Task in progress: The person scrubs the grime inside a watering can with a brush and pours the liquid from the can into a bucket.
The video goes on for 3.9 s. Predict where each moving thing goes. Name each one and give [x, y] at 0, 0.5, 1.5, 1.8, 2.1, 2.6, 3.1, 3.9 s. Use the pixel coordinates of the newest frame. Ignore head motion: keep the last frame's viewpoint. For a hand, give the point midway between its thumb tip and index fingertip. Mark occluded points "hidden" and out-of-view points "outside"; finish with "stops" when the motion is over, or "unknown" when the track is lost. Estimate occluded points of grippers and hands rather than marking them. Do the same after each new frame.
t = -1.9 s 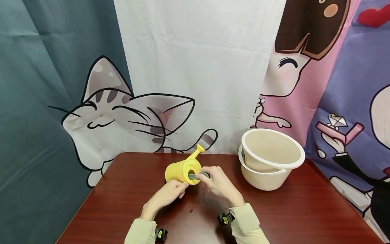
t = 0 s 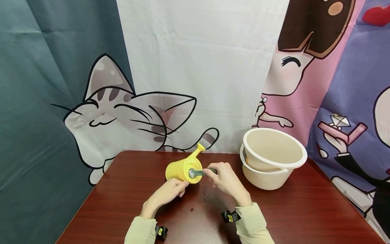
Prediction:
gray-green brush: [200, 173] [201, 173] [205, 172] [207, 171] [208, 171] [212, 168] [220, 161] [224, 166]
right hand: [204, 176] [206, 175] [210, 174] [213, 172] [214, 171] [221, 170] [229, 163] [230, 167]

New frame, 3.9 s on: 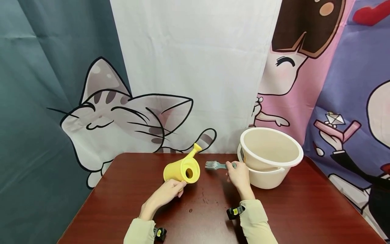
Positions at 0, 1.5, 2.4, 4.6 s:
yellow watering can: [181, 171] [180, 170] [178, 168] [171, 168]
gray-green brush: [221, 166] [212, 171] [219, 177] [219, 177]
left hand: [182, 191] [181, 190] [179, 188] [167, 179]
right hand: [227, 167] [219, 183] [226, 178] [296, 145]

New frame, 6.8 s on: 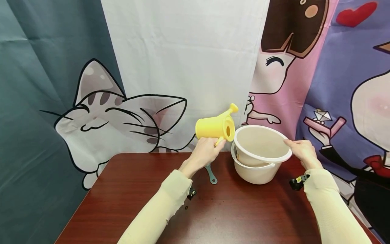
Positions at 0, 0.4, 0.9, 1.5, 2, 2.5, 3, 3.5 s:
yellow watering can: [215, 128] [230, 121] [245, 121] [251, 120] [255, 120] [261, 121] [265, 123] [266, 124]
left hand: [219, 147] [233, 141] [245, 142] [250, 141] [246, 138] [245, 136] [245, 133] [244, 132]

